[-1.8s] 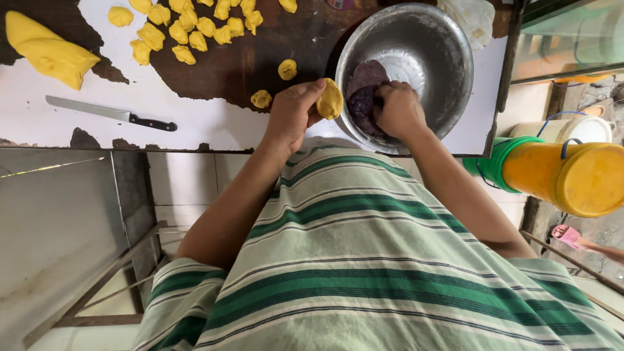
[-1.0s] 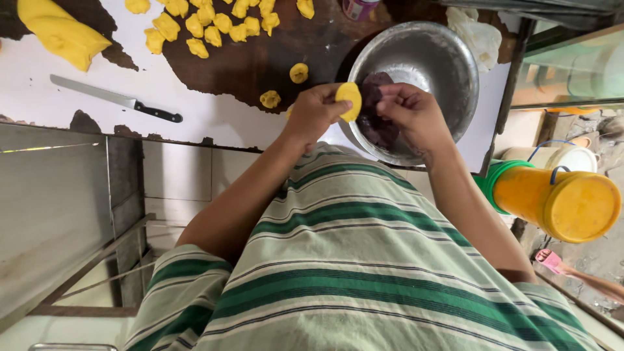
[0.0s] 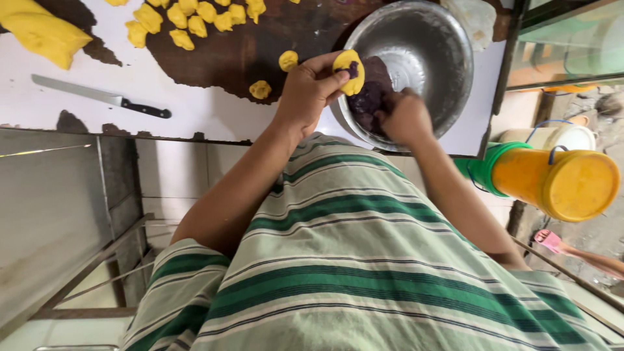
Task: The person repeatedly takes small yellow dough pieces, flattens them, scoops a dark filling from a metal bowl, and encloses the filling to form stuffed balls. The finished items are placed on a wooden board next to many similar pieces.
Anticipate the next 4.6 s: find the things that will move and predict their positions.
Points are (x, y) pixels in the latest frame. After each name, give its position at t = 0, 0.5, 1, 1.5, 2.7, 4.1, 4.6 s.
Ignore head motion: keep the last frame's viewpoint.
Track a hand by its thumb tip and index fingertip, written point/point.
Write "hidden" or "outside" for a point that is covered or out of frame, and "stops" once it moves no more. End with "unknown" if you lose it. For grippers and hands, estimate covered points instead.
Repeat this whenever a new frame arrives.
yellow dough piece: (349, 72) (345, 74) (346, 84) (353, 78) (323, 66) (305, 83) (311, 70)
yellow dough piece: outside outside outside outside outside outside (297, 58)
left hand: (346, 72)/(348, 55) (340, 86)/(345, 58) (345, 79)/(349, 66) (348, 77)/(353, 65) (315, 76)/(317, 60) (258, 12)/outside (283, 55)/(287, 48)
right hand: (377, 112)/(384, 101) (377, 102)/(375, 97) (368, 99)/(355, 80) (363, 82)/(365, 74) (331, 73)/(333, 52) (309, 82)/(308, 79) (292, 51)/(290, 41)

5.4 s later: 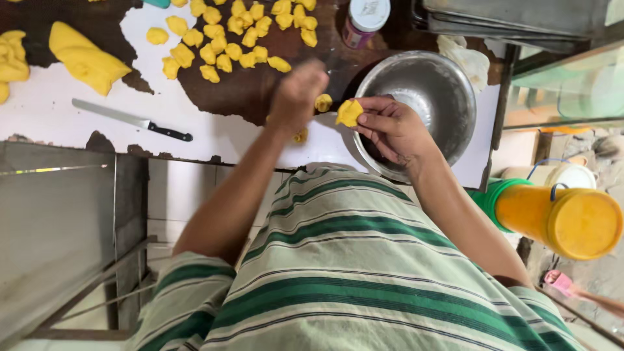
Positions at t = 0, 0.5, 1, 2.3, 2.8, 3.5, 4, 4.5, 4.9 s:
yellow dough piece: (349, 112) (347, 108) (359, 105) (348, 121) (352, 108) (342, 112) (328, 112) (310, 105) (304, 127)
left hand: (321, 76)/(320, 65) (342, 95)/(350, 95) (350, 117)/(354, 98) (349, 131)/(349, 109) (350, 109)/(354, 92) (338, 109)/(342, 100) (323, 113)/(319, 80) (306, 105)/(289, 69) (273, 72)/(270, 61)
right hand: (362, 115)/(354, 105) (354, 115)/(361, 105) (366, 110)/(356, 104) (391, 131)/(383, 116) (374, 116)/(373, 104) (351, 116)/(348, 107) (334, 118)/(329, 109) (318, 120)/(315, 101) (307, 129)/(309, 131)

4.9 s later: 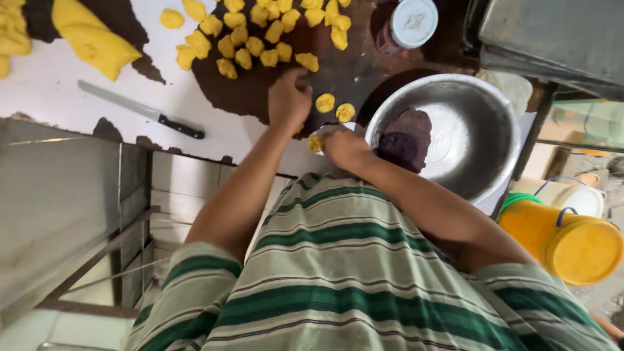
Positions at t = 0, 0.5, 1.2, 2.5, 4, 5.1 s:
yellow dough piece: (330, 142) (340, 154) stops
yellow dough piece: (307, 61) (317, 67) (375, 131) (383, 141) (381, 136) (395, 150)
left hand: (308, 86)/(306, 73) (314, 65)/(312, 64) (386, 141)/(385, 134) (390, 156)/(395, 138) (385, 144)/(391, 128) (395, 154)/(404, 141)
right hand: (333, 146)/(333, 147) (346, 156)/(343, 143) (381, 139)/(394, 143) (415, 153)/(413, 135) (420, 154)/(430, 145) (403, 152)/(406, 146)

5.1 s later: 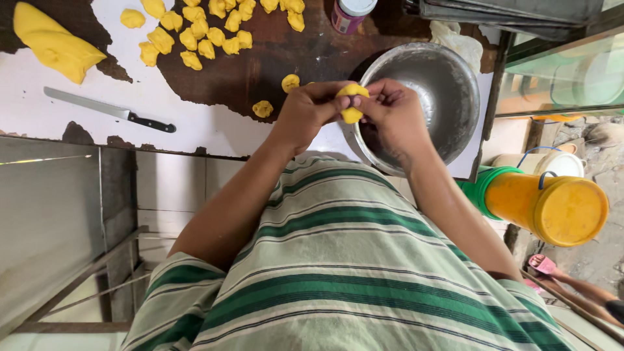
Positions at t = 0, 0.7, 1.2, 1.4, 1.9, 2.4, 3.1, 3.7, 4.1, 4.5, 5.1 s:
yellow dough piece: (352, 102) (321, 95) (318, 82) (304, 86) (305, 111) stops
yellow dough piece: (231, 45) (231, 45) (231, 45) (231, 45) (226, 45) (274, 70) (343, 107) (338, 108) (336, 106) (335, 105) (352, 104)
left hand: (346, 99)/(355, 87) (322, 87)/(322, 77) (308, 90)/(306, 68) (299, 95)/(292, 70) (233, 60)/(219, 45) (262, 73)/(263, 67) (342, 95)/(347, 91) (331, 119)/(338, 96) (327, 114)/(335, 92) (327, 111)/(336, 93) (347, 116)/(355, 92)
right hand: (357, 100)/(360, 95) (335, 104)/(330, 96) (321, 89)/(323, 75) (313, 91)/(316, 85) (312, 111)/(311, 102) (292, 87)/(290, 64) (356, 99)/(348, 100) (406, 107)/(405, 106) (384, 116)/(392, 102) (381, 118)/(394, 112) (407, 104)/(397, 102)

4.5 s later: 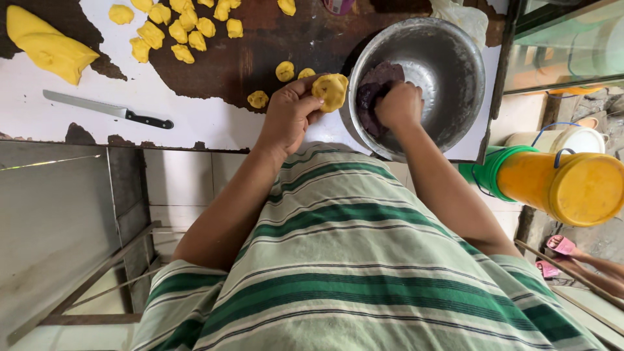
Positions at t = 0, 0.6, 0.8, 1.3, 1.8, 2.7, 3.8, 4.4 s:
yellow dough piece: (330, 92) (345, 90) (365, 91) (341, 87) (344, 89) (339, 90) (311, 91) (269, 67)
left hand: (320, 98)/(329, 78) (342, 102)/(349, 76) (359, 107)/(372, 74) (340, 87)/(343, 69) (329, 92)/(343, 73) (337, 87)/(340, 69) (312, 95)/(310, 78) (262, 73)/(258, 45)
right hand: (379, 101)/(393, 94) (404, 86)/(393, 84) (381, 104)/(371, 83) (387, 105)/(395, 98) (380, 106)/(375, 103) (355, 94)/(354, 76) (322, 86)/(319, 78) (287, 71)/(285, 69)

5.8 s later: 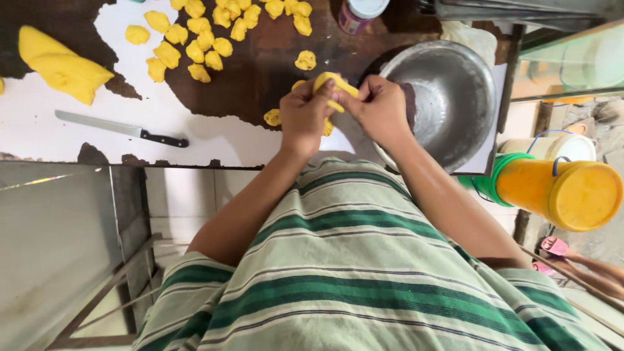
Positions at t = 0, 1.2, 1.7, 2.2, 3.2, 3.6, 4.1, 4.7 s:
yellow dough piece: (333, 90) (330, 114) (327, 107) (360, 101) (339, 97) (340, 100) stops
left hand: (330, 83)/(338, 79) (318, 96)/(330, 105) (324, 100)/(328, 102) (366, 121)/(374, 97) (330, 96)/(341, 92) (330, 95)/(342, 90) (334, 100)/(346, 96) (340, 101)/(346, 90)
right hand: (337, 97)/(357, 102) (386, 109)/(385, 95) (388, 103)/(389, 96) (370, 112)/(375, 103) (395, 103)/(404, 98) (404, 108)/(405, 103) (401, 134)/(405, 128) (376, 129)/(351, 110)

